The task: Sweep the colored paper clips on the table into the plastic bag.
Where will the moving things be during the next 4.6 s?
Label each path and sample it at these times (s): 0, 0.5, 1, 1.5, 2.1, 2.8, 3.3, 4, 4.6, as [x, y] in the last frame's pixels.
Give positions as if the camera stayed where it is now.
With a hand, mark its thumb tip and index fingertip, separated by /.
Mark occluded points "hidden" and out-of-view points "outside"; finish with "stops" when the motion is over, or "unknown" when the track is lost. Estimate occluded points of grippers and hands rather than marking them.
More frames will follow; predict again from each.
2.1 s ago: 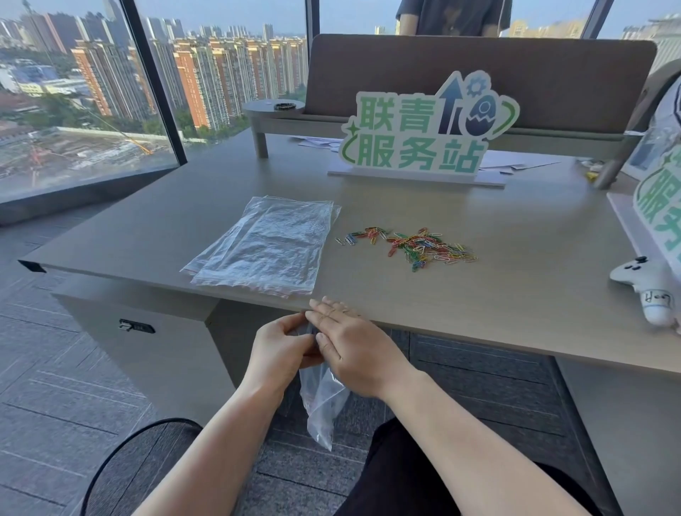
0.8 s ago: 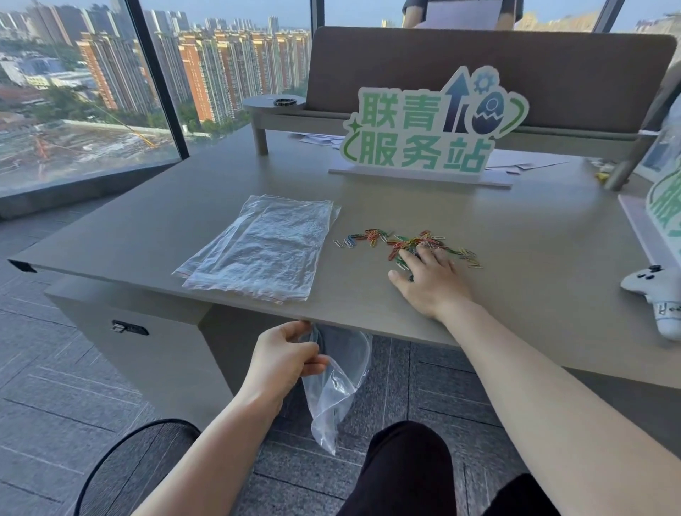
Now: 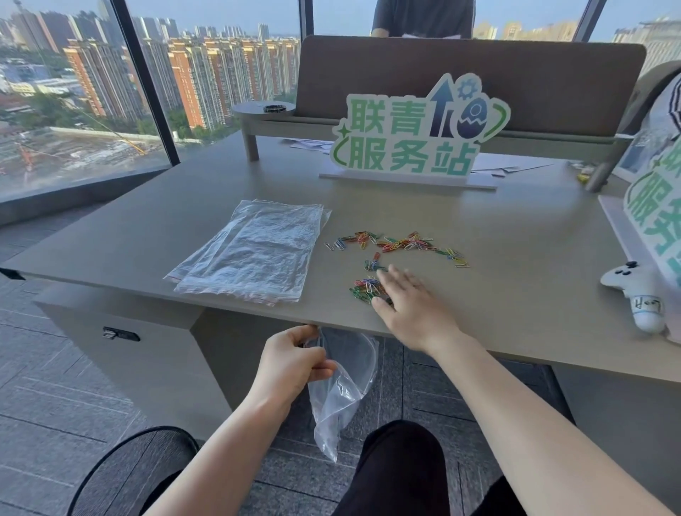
clear zip plastic bag: [342, 387] [343, 394] [342, 401] [326, 408] [326, 396] [318, 405] [317, 401] [325, 388] [323, 382]
colored paper clips: [372, 285] [351, 298] [346, 302] [336, 306] [330, 309] [315, 318] [396, 247] [396, 247] [385, 244]
left hand: [318, 359]/[319, 329] [324, 359]/[322, 331] [326, 359]/[326, 330] [322, 361]/[331, 335] [313, 355]/[315, 326] [310, 353]/[313, 329] [306, 356]/[302, 323] [305, 357]/[304, 326] [298, 352]/[294, 327]
right hand: [376, 295]/[380, 266] [357, 305]/[365, 271] [358, 333]/[361, 296] [337, 351]/[336, 313] [343, 309]/[339, 282] [333, 351]/[321, 317] [323, 330]/[304, 300] [379, 294]/[376, 260] [388, 244]/[407, 228]

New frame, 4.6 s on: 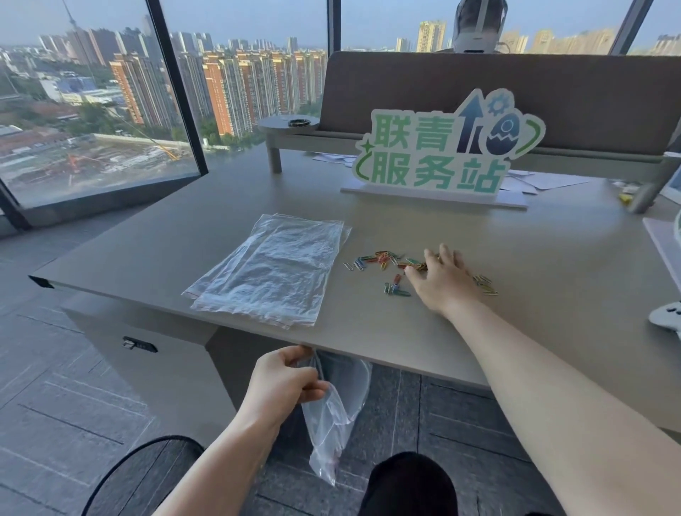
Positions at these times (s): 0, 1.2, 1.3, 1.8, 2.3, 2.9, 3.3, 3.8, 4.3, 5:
clear zip plastic bag: [336, 413] [336, 412] [338, 414] [357, 423] [359, 424] [353, 435] [343, 441] [353, 422] [342, 430] [336, 440]
colored paper clips: [406, 267] [373, 305] [370, 310] [375, 314] [371, 316] [359, 324] [360, 318] [353, 317] [344, 335] [379, 262]
left hand: [311, 379]/[308, 351] [313, 382]/[309, 349] [315, 384]/[311, 350] [335, 391]/[336, 357] [342, 390]/[338, 356] [342, 390]/[337, 357] [337, 390]/[338, 359] [333, 390]/[337, 356] [330, 387]/[339, 363] [328, 391]/[335, 356]
right hand: [410, 267]/[430, 249] [367, 316]/[367, 287] [368, 322]/[364, 291] [402, 336]/[398, 301] [388, 338]/[387, 298] [371, 371]/[362, 324] [367, 392]/[351, 348] [357, 312]/[357, 284] [345, 340]/[336, 311] [357, 372]/[332, 344]

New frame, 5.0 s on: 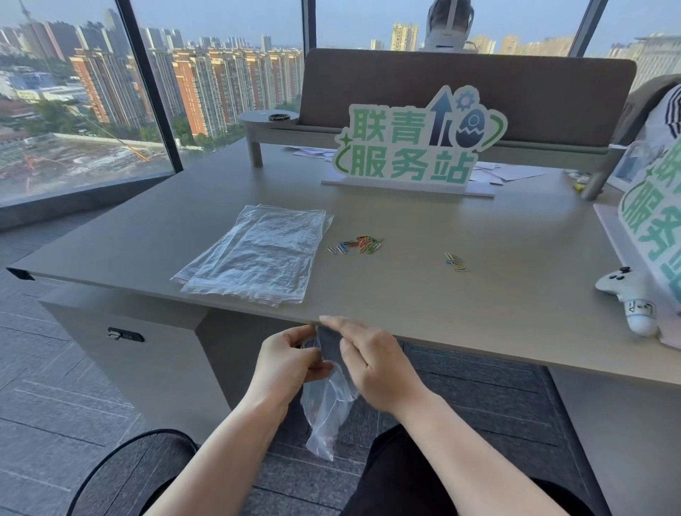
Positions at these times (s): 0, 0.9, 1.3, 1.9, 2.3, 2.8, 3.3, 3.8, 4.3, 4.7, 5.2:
clear zip plastic bag: [327, 402] [339, 386] [336, 377] [327, 368] [323, 369] [325, 373] [333, 382] [346, 388] [348, 395] [343, 402] [333, 400]
colored paper clips: [360, 246] [360, 246] [361, 243] [345, 242] [337, 247] [339, 260] [342, 276] [345, 296] [348, 298] [344, 303] [334, 308]
left hand: [318, 359]/[323, 328] [317, 357]/[317, 332] [313, 353]/[324, 326] [305, 352]/[316, 325] [301, 353]/[311, 327] [301, 354]/[308, 322] [314, 358]/[321, 322] [324, 360]/[327, 329] [332, 360]/[328, 332] [332, 361]/[328, 333] [325, 359]/[320, 332]
right hand: [344, 338]/[321, 315] [422, 263]/[446, 247] [376, 250]/[401, 234] [322, 243]/[358, 222] [330, 246]/[328, 234] [338, 264]/[324, 256] [344, 286]/[328, 278] [357, 290]/[340, 268] [368, 312]/[359, 284] [360, 328]/[354, 296] [356, 342]/[343, 308]

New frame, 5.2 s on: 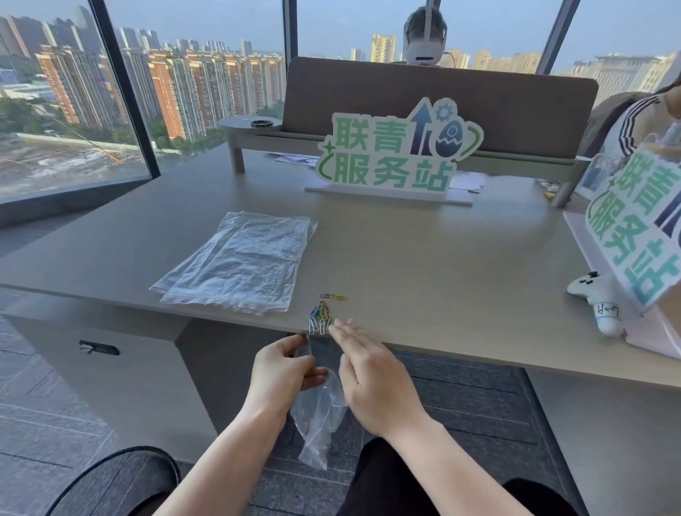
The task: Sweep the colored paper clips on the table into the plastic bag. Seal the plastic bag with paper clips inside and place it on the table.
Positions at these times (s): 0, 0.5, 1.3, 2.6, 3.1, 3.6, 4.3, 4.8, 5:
clear zip plastic bag: [319, 410] [318, 402] [313, 415] [209, 402] [123, 361] [198, 221] [349, 153] [405, 190] [400, 195]
colored paper clips: [320, 317] [314, 320] hidden [210, 477] [152, 434] [216, 316] [354, 232] [399, 254] [390, 258]
left hand: [311, 367]/[306, 340] [304, 368]/[297, 339] [304, 369]/[311, 336] [160, 363]/[214, 332] [80, 272]/[126, 241] outside/[63, 82] [257, 50]/[267, 51] [346, 105]/[348, 107] [365, 115]/[366, 115]
right hand: [343, 350]/[329, 316] [319, 311]/[308, 287] [329, 362]/[304, 330] [243, 338]/[235, 323] [188, 239]/[189, 243] [237, 8]/[227, 25] [440, 13]/[427, 24] [498, 86]/[483, 98] [460, 73]/[453, 74]

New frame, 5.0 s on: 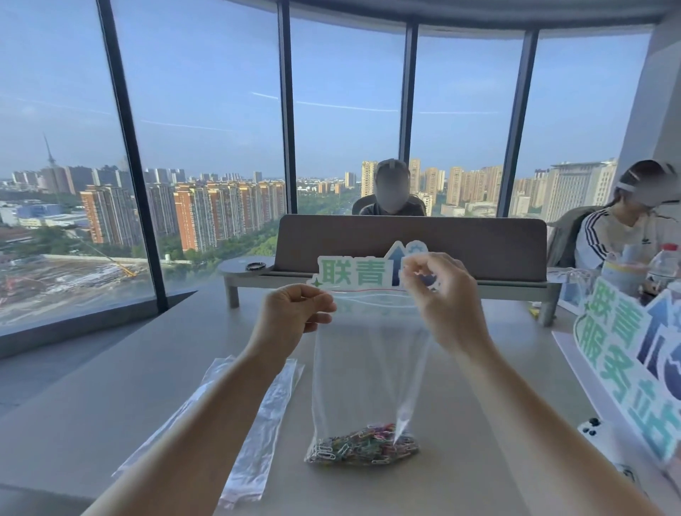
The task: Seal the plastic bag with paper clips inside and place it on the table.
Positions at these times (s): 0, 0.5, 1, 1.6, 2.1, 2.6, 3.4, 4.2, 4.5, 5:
clear zip plastic bag: [368, 372] [369, 383] [368, 387] [367, 384] [366, 383] [364, 382] [363, 382] [381, 371] stops
stack of empty clear plastic bags: [239, 428] [239, 428] [239, 428] [239, 428] [239, 428] [239, 428] [239, 428] [239, 428] [239, 428] [226, 427]
left hand: [331, 298]/[331, 300] [340, 300]/[343, 304] [335, 305]/[338, 309] [320, 310]/[325, 316] [311, 306]/[317, 312] [303, 307]/[309, 312] [306, 308]/[312, 312] [234, 345]/[243, 342] [192, 394]/[199, 388] [170, 439]/[153, 420]
right hand: [405, 268]/[401, 266] [339, 299]/[346, 303] [336, 305]/[345, 311] [352, 305]/[353, 311] [390, 308]/[391, 313] [418, 312]/[422, 319] [426, 311]/[441, 323] [283, 331]/[274, 332] [242, 384]/[234, 382] [240, 437]/[262, 405]

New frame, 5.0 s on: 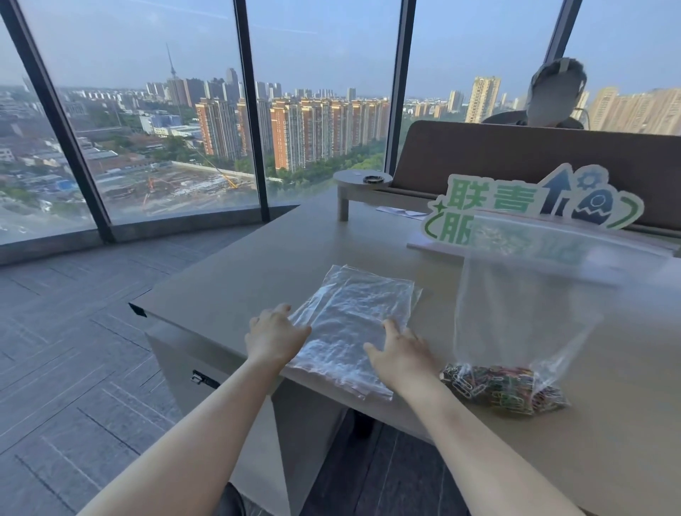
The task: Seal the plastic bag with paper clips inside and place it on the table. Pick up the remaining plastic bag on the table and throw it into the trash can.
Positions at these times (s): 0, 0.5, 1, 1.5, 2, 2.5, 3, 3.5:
stack of empty clear plastic bags: [349, 328] [338, 324] [292, 327] [148, 328] [17, 414] outside outside outside
left hand: [305, 326]/[288, 306] [302, 344]/[291, 331] [254, 343]/[246, 330] [86, 337]/[81, 311] outside outside outside outside
right hand: [368, 340]/[386, 317] [359, 352]/[362, 326] [347, 330]/[329, 317] [220, 320]/[203, 313] [112, 406]/[98, 391] [143, 491]/[142, 475] outside/[197, 513] outside/[208, 511]

